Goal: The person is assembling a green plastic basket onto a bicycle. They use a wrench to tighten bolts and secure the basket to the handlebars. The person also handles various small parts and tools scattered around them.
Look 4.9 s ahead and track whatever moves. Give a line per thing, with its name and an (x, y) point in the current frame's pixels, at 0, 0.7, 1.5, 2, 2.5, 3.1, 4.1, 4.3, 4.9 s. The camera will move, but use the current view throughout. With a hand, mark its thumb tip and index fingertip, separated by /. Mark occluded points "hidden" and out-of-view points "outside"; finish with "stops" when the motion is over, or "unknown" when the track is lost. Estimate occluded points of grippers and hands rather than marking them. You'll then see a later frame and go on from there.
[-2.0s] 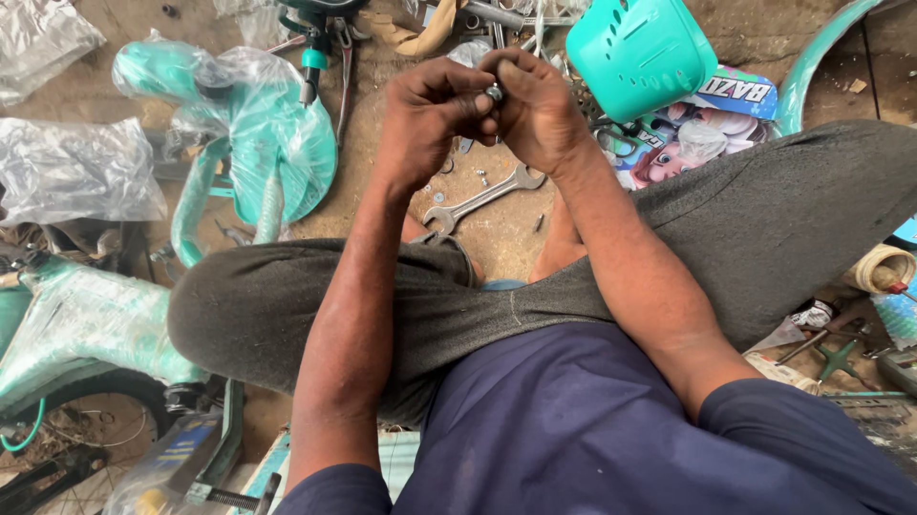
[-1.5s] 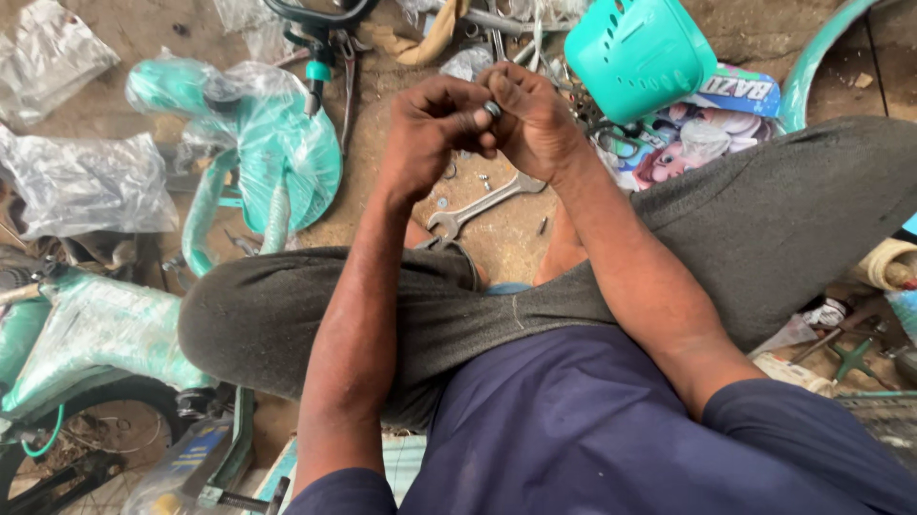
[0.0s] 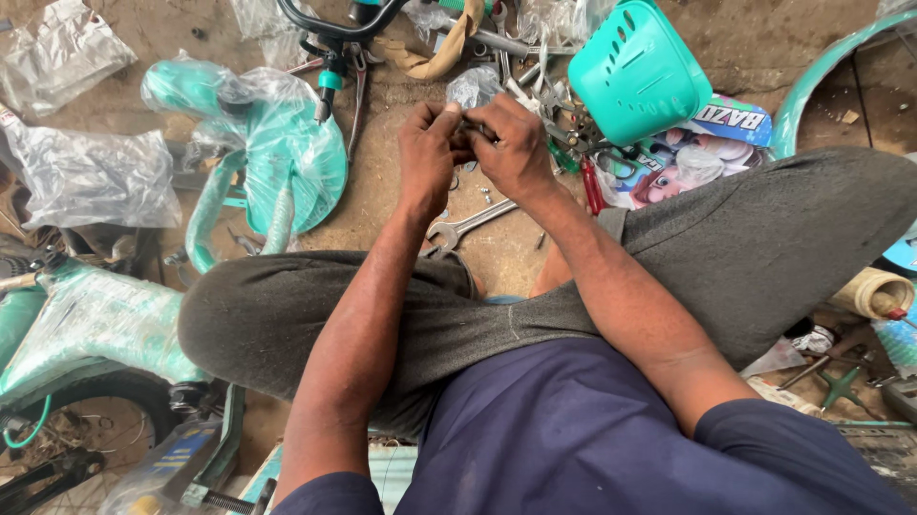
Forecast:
flat metal backing plate: hidden hidden (482, 152) (484, 144) (489, 128) (467, 138) (461, 136) (460, 140) (462, 145)
short silver bolt: (467, 126) (467, 163) hidden hidden hidden (472, 136) (474, 140) stops
left hand: (450, 103)/(455, 114) (459, 119)/(472, 145) (477, 167)/(472, 165) (479, 159)/(473, 150) (485, 130)/(470, 131) (464, 142)/(458, 148) (463, 141)/(463, 135) (468, 148)/(470, 144) (476, 151)/(473, 137)
right hand: (468, 131)/(467, 114) (468, 167)/(475, 158) (511, 178)/(517, 169) (503, 174)/(518, 166) (505, 167)/(512, 160) (473, 150)/(475, 133) stops

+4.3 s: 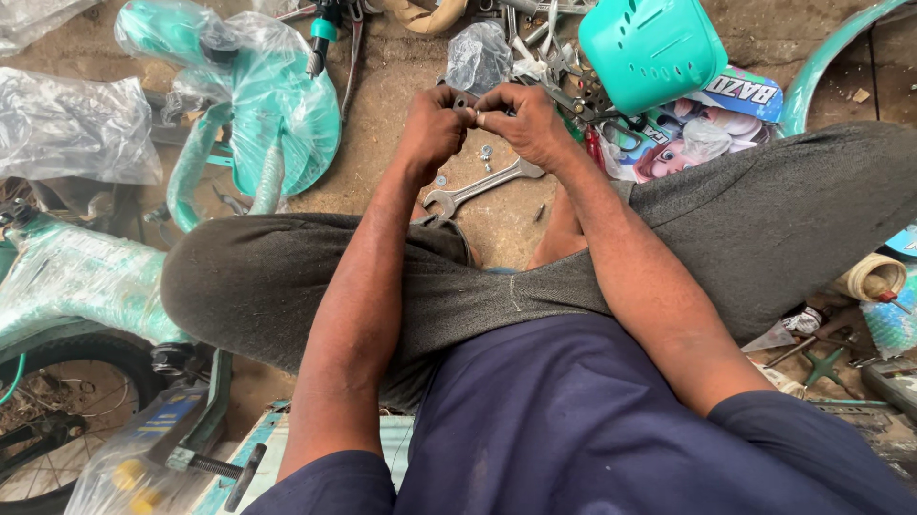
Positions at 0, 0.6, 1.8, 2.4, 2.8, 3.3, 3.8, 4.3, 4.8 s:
green plastic basket: (652, 49) (652, 49) (548, 30) (531, 179) (519, 215) (522, 216) (515, 216) (528, 154) (489, 116)
flat metal backing plate: (464, 106) (466, 112) (500, 132) hidden hidden hidden hidden hidden hidden
short silver bolt: (476, 113) (473, 112) hidden hidden hidden (515, 241) (536, 206) (501, 131) (473, 103)
left hand: (472, 115)/(474, 110) (480, 118)/(478, 104) (507, 75)/(511, 64) (515, 148)/(511, 155) (545, 214)/(539, 224) (529, 201)/(528, 214) (514, 185)/(519, 209) (486, 108)/(496, 133) (496, 99)/(500, 112)
right hand: (480, 116)/(480, 112) (481, 116)/(481, 106) (582, 93)/(588, 86) (531, 175)/(537, 155) (565, 220)/(563, 202) (542, 202)/(543, 186) (535, 197)/(535, 180) (619, 7)/(613, 5) (547, 8)/(546, 13)

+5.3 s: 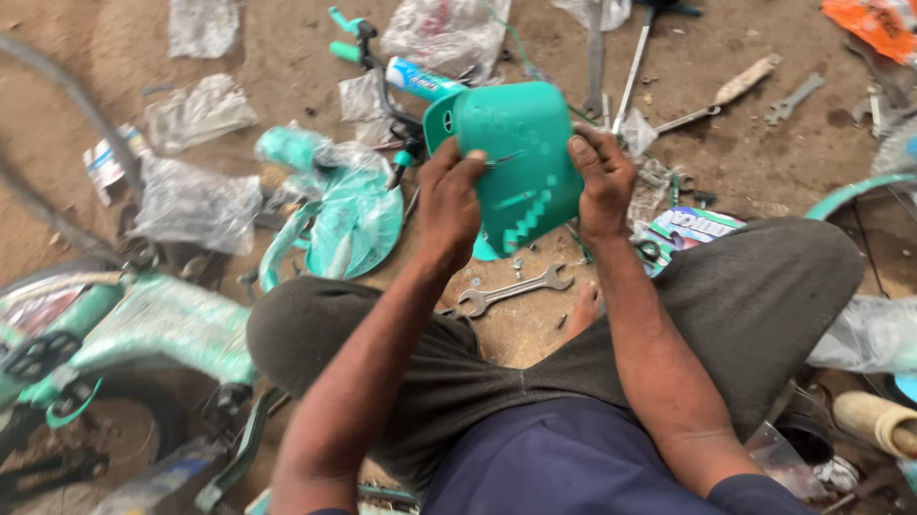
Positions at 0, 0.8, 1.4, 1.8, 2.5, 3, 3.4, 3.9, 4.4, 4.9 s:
green plastic basket: (507, 160) (477, 122) (471, 134) (485, 113) (498, 138) (519, 164) (518, 155) (519, 148) (541, 155) (527, 146)
black looped mounting bracket: hidden hidden hidden (497, 225) (604, 144) (518, 183) (514, 177) (523, 172) stops
short silver bolt: (491, 162) (460, 138) (426, 117) hidden hidden (511, 166) hidden hidden hidden hidden
left hand: (476, 155)/(493, 151) (440, 110)/(457, 144) (406, 100)/(426, 138) (429, 101)/(450, 111) (464, 108)/(472, 138) (495, 136)/(493, 171) (504, 134)/(506, 164) (509, 148)/(520, 163) (518, 153)/(520, 171) (513, 151)/(513, 173)
right hand: (579, 143)/(570, 136) (546, 152)/(533, 146) (496, 251)/(515, 240) (505, 233)/(513, 236) (620, 161)/(620, 170) (542, 177)/(555, 189) (540, 175)/(554, 190) (526, 174)/(538, 179) (543, 187)/(547, 182) (528, 183)/(537, 180)

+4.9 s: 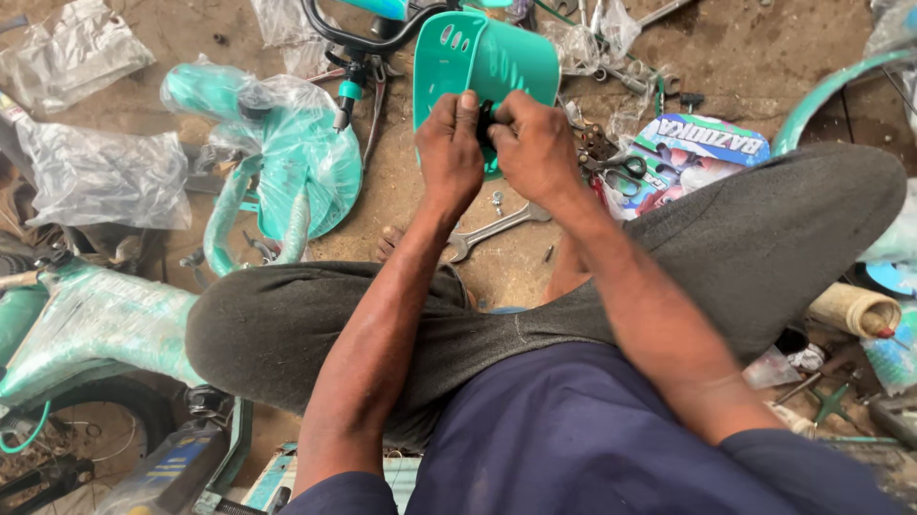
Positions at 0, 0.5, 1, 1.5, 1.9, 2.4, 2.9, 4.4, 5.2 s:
green plastic basket: (484, 83) (467, 74) (486, 84) (476, 93) (466, 88) (463, 93) (465, 77) (493, 103) (506, 102)
black looped mounting bracket: (487, 122) (499, 121) (496, 122) (492, 112) (475, 110) (473, 117) (467, 119) (495, 115) (494, 150)
short silver bolt: hidden hidden hidden hidden hidden hidden hidden (491, 97) (534, 203)
left hand: (468, 92)/(472, 117) (475, 91)/(472, 112) (469, 85)/(476, 111) (471, 91)/(474, 120) (454, 87)/(460, 110) (455, 94)/(459, 114) (455, 88)/(454, 104) (479, 103)/(484, 97) (493, 120)/(498, 106)
right hand: (491, 128)/(500, 122) (512, 107)/(523, 107) (509, 118)/(528, 126) (512, 102)/(526, 114) (485, 108)/(501, 117) (480, 116)/(493, 119) (467, 108)/(482, 114) (503, 123)/(512, 114) (564, 86)/(565, 78)

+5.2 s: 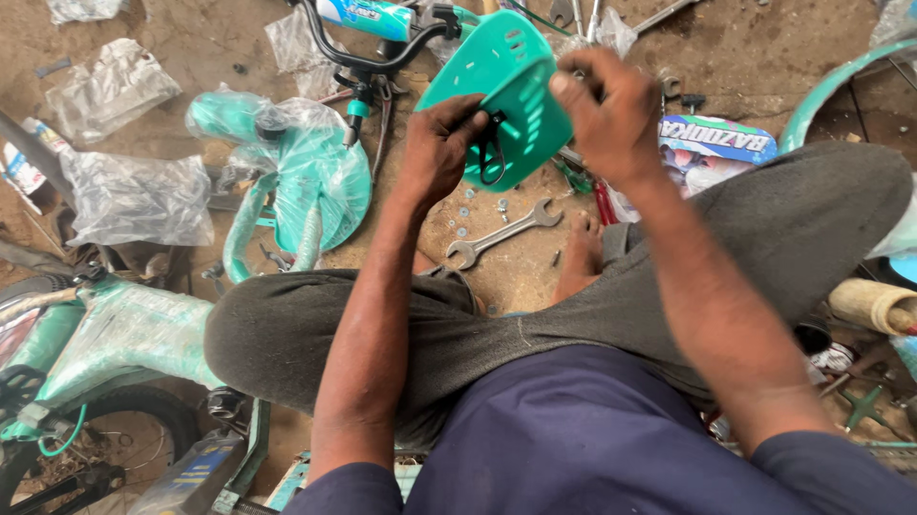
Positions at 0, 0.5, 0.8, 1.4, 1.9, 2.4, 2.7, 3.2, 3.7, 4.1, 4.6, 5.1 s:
green plastic basket: (499, 100) (559, 300) (567, 287) (563, 282) (536, 232) (506, 263) (501, 250) (542, 239) (542, 230) (542, 224) (541, 230) (545, 233)
black looped mounting bracket: (489, 147) (529, 277) (551, 269) (553, 282) (524, 228) (516, 280) (536, 326) (539, 358) (533, 345) hidden hidden hidden
short silver bolt: (530, 198) (561, 268) (580, 257) (575, 267) (558, 265) (539, 263) (549, 282) (571, 320) (565, 314) stops
short silver bolt: hidden hidden hidden hidden hidden (549, 225) (537, 252) (552, 243) (553, 239) (526, 299) (521, 303) (520, 305)
left hand: (486, 118)/(491, 105) (564, 252)/(548, 224) (574, 260)/(570, 211) (564, 277)/(547, 234) (524, 208)/(510, 202) (502, 261)/(500, 243) (519, 303)/(520, 283) (525, 333)/(530, 320) (509, 325)/(519, 308) (508, 319)/(517, 298) (506, 323)/(514, 305) (507, 327)/(516, 306)
right hand: (551, 80)/(553, 73) (565, 229)/(556, 243) (584, 241)/(558, 246) (574, 252)/(552, 258) (559, 216)/(559, 203) (537, 213)/(519, 224) (545, 256)/(521, 250) (568, 245)/(539, 239) (565, 236)/(538, 236) (536, 299)/(523, 292) (530, 308)/(525, 300) (528, 304)/(526, 299)

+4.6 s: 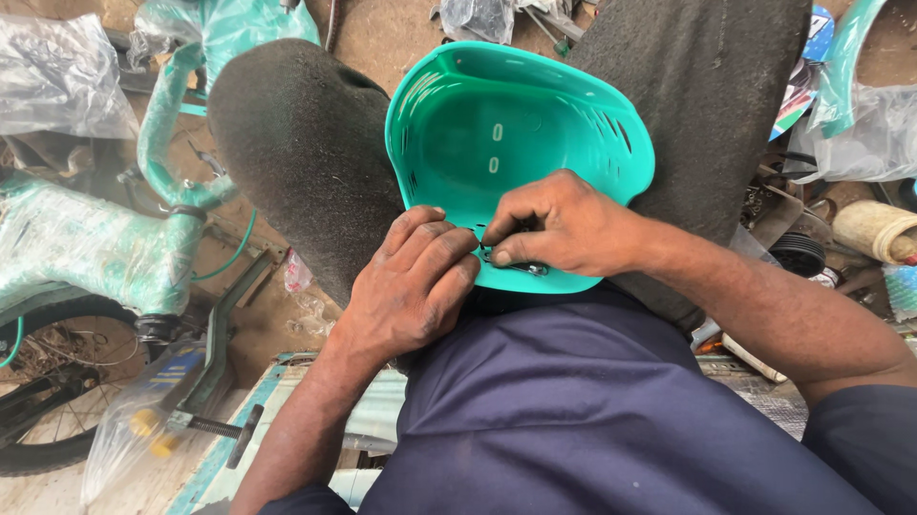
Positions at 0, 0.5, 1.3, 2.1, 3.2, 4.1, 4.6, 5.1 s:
green plastic basket: (516, 163) (521, 167) (518, 166) (510, 186) outside outside outside (404, 16)
black looped mounting bracket: hidden hidden hidden (560, 326) outside outside outside (432, 14)
left hand: (466, 278)/(475, 260) (468, 283)/(478, 262) (460, 288)/(479, 265) (510, 305)/(520, 272) (451, 25)/(446, 22) (431, 15)/(448, 38) (456, 3)/(421, 42) (429, 21)/(426, 62)
right hand: (497, 259)/(493, 247) (496, 253)/(495, 244) (512, 288)/(499, 262) (551, 287)/(549, 272) outside outside (470, 18)/(468, 29) (451, 15)/(460, 11)

